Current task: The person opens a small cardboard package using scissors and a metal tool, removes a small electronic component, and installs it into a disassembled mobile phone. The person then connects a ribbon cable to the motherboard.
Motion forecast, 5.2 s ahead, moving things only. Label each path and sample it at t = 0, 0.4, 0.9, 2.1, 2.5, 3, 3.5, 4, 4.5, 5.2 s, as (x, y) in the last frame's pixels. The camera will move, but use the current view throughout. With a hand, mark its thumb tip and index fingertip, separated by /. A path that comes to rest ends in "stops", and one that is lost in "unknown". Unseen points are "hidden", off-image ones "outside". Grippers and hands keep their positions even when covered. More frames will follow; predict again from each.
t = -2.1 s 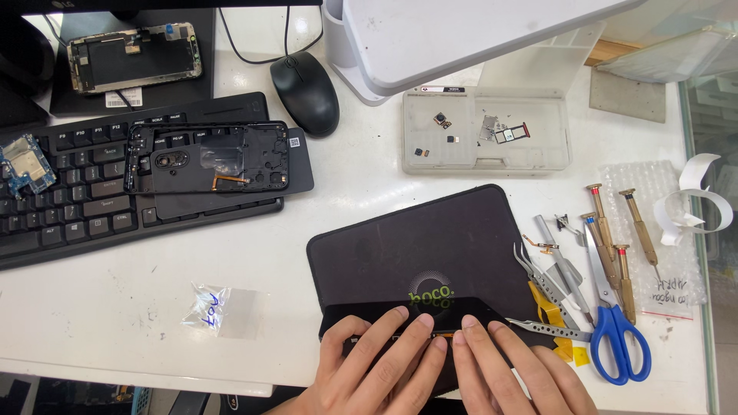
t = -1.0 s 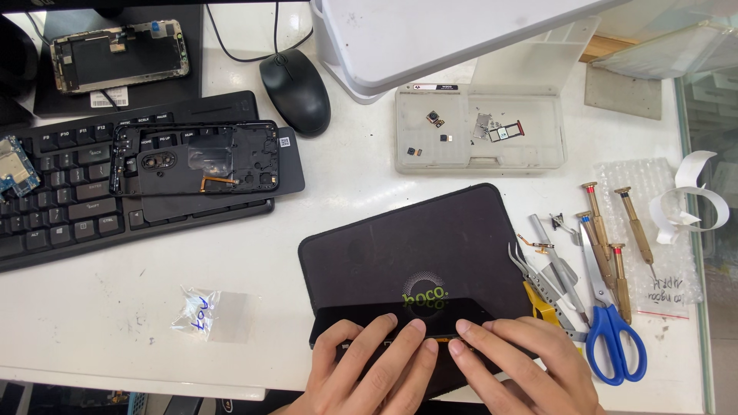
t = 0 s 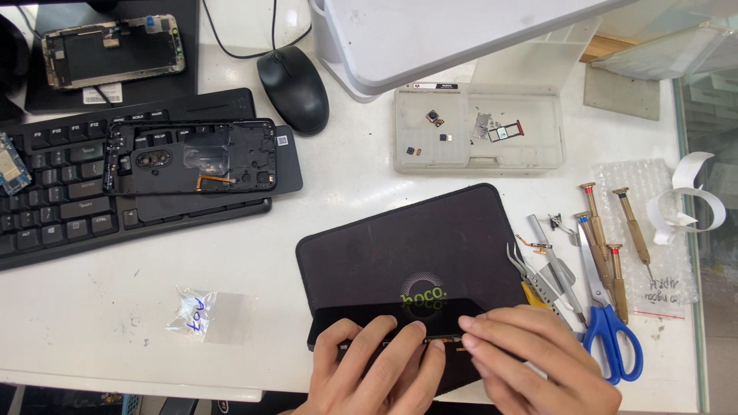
disassembled phone with screen and battery: (411, 324) (409, 324) (411, 326) (407, 326) (409, 319) (385, 308) (379, 315) stops
small orange ribbon cable: (446, 340) (442, 341) (448, 339) (455, 345) (457, 335) (438, 293) (428, 283) (426, 288) stops
left hand: (426, 345)/(440, 346) (425, 350)/(438, 348) (430, 360)/(446, 343) (429, 372)/(444, 344) (433, 351)/(443, 330) (408, 313)/(426, 289) (405, 293)/(412, 283) (404, 298)/(413, 287) stops
right hand: (476, 346)/(471, 332) (467, 362)/(460, 345) (470, 357)/(460, 338) (478, 359)/(468, 340) (476, 336)/(477, 323) (463, 303)/(452, 287) (444, 296)/(431, 278) (443, 302)/(434, 288) (437, 289)/(431, 280) (434, 298)/(426, 288)

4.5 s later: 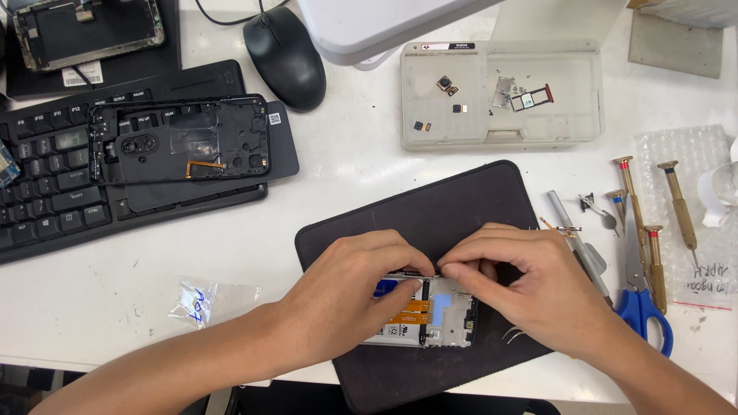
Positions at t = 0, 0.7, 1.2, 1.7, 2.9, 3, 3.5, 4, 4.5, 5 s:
disassembled phone with screen and battery: (390, 309) (390, 312) (390, 310) (387, 315) (386, 310) (385, 313) (382, 325) stops
small orange ribbon cable: (439, 274) (438, 279) (439, 277) (437, 281) (436, 279) (434, 281) (434, 292) stops
left hand: (417, 290)/(426, 278) (417, 291)/(426, 281) (418, 291)/(426, 281) (414, 292)/(424, 283) (418, 321)/(423, 277) (425, 356)/(421, 279) (417, 383)/(417, 286) (417, 386)/(415, 286) (414, 382)/(423, 285) (412, 379)/(420, 282)
right hand: (452, 277)/(446, 265) (449, 288)/(440, 276) (453, 289)/(445, 275) (451, 299)/(448, 275) (464, 320)/(451, 282) (462, 322)/(450, 282) (458, 310)/(448, 278) (451, 302)/(447, 282) stops

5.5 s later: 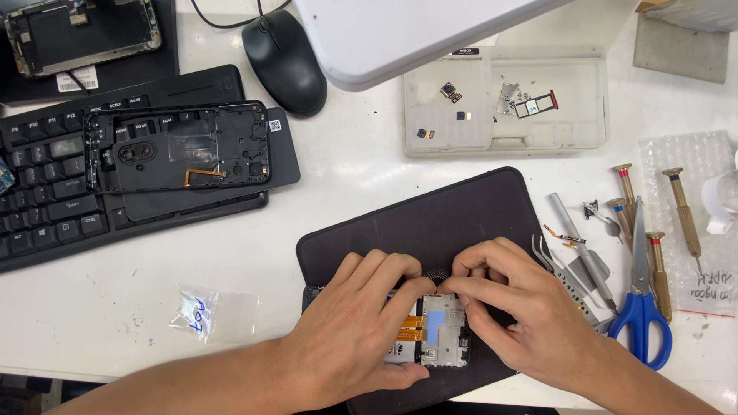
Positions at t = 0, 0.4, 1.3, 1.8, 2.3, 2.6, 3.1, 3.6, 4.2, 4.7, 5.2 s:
left hand: (419, 385)/(428, 287) (418, 385)/(431, 291) (416, 386)/(430, 292) (418, 390)/(429, 295) (422, 383)/(423, 309) (423, 384)/(424, 306) (425, 383)/(428, 303) (428, 379)/(431, 299) (428, 381)/(430, 303) stops
right hand: (464, 305)/(447, 288) (457, 313)/(450, 291) (458, 343)/(448, 310) (457, 339)/(448, 309) (465, 331)/(450, 302) (461, 315)/(455, 295) (458, 313)/(453, 294) (457, 312)/(453, 294) (456, 311)/(452, 292) (457, 313)/(451, 291) (454, 326)/(452, 299)

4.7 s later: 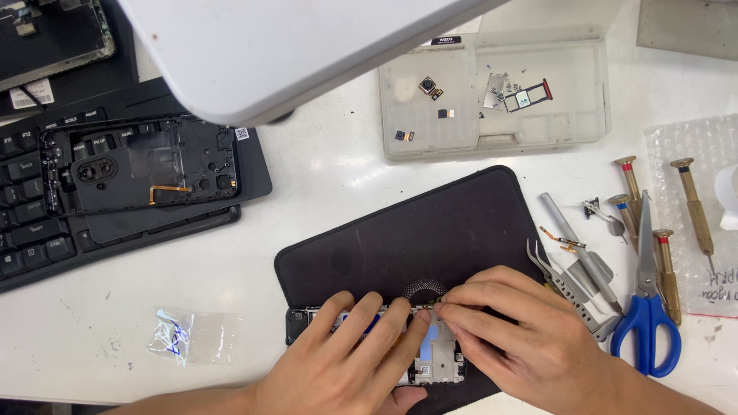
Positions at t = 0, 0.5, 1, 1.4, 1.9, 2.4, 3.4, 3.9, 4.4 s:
left hand: (421, 397)/(418, 316) (417, 405)/(419, 320) (417, 403)/(421, 320) (416, 401)/(418, 321) (417, 402)/(419, 323) (409, 411)/(421, 322) stops
right hand: (451, 328)/(443, 307) (448, 343)/(443, 316) (451, 330)/(447, 314) (446, 324)/(440, 308) (443, 325)/(436, 305) (444, 321)/(433, 305) (447, 318)/(432, 305) (438, 315)/(425, 303) (443, 319)/(424, 307)

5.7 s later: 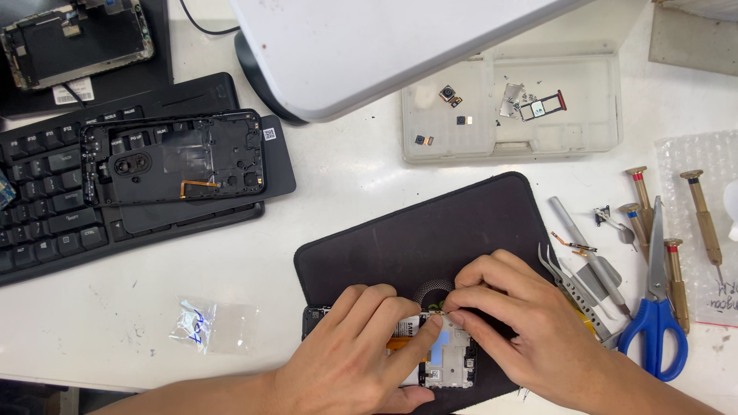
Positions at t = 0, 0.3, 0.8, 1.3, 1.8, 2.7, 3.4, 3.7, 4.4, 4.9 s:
right hand: (456, 324)/(452, 308) (456, 319)/(450, 308) (454, 316)/(452, 308) (461, 338)/(452, 312) (464, 347)/(449, 314) (455, 349)/(450, 320) (458, 326)/(443, 311) (453, 324)/(444, 307) (458, 322)/(448, 307) (461, 326)/(449, 312)

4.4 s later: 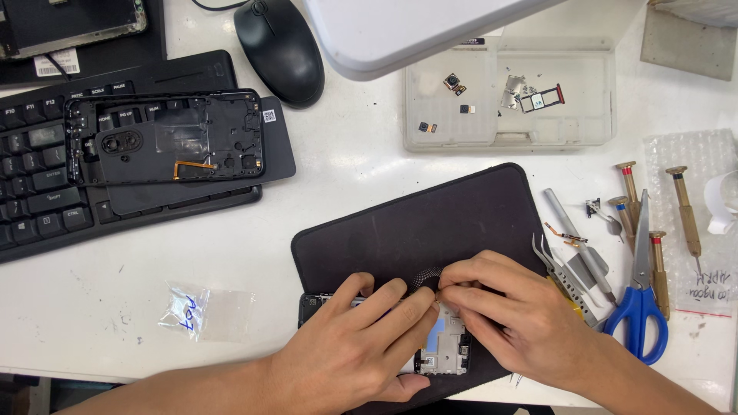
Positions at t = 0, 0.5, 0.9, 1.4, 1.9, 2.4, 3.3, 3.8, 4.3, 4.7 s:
disassembled phone with screen and battery: (384, 334) (384, 335) (385, 355) (385, 358) (383, 355) (397, 328) (433, 325) (423, 317) (421, 286) (423, 308)
curved perforated metal tweezers: hidden hidden hidden hidden hidden (580, 353) (600, 339) (583, 325) hidden hidden
left hand: (421, 391)/(429, 312) (411, 386)/(426, 312) (418, 403)/(431, 333) (418, 406)/(430, 336) (420, 403)/(432, 329) (412, 376)/(424, 297) (467, 355)/(388, 274) (414, 383)/(382, 325) (218, 347)/(180, 313) outside
right hand: (454, 309)/(445, 294) (457, 313)/(446, 299) (458, 323)/(444, 310) (470, 318)/(443, 306) (468, 305)/(444, 295) (542, 352)/(540, 332) (563, 326)/(573, 305) (465, 317)/(479, 272) (422, 310)/(438, 252) (435, 321)/(454, 260)

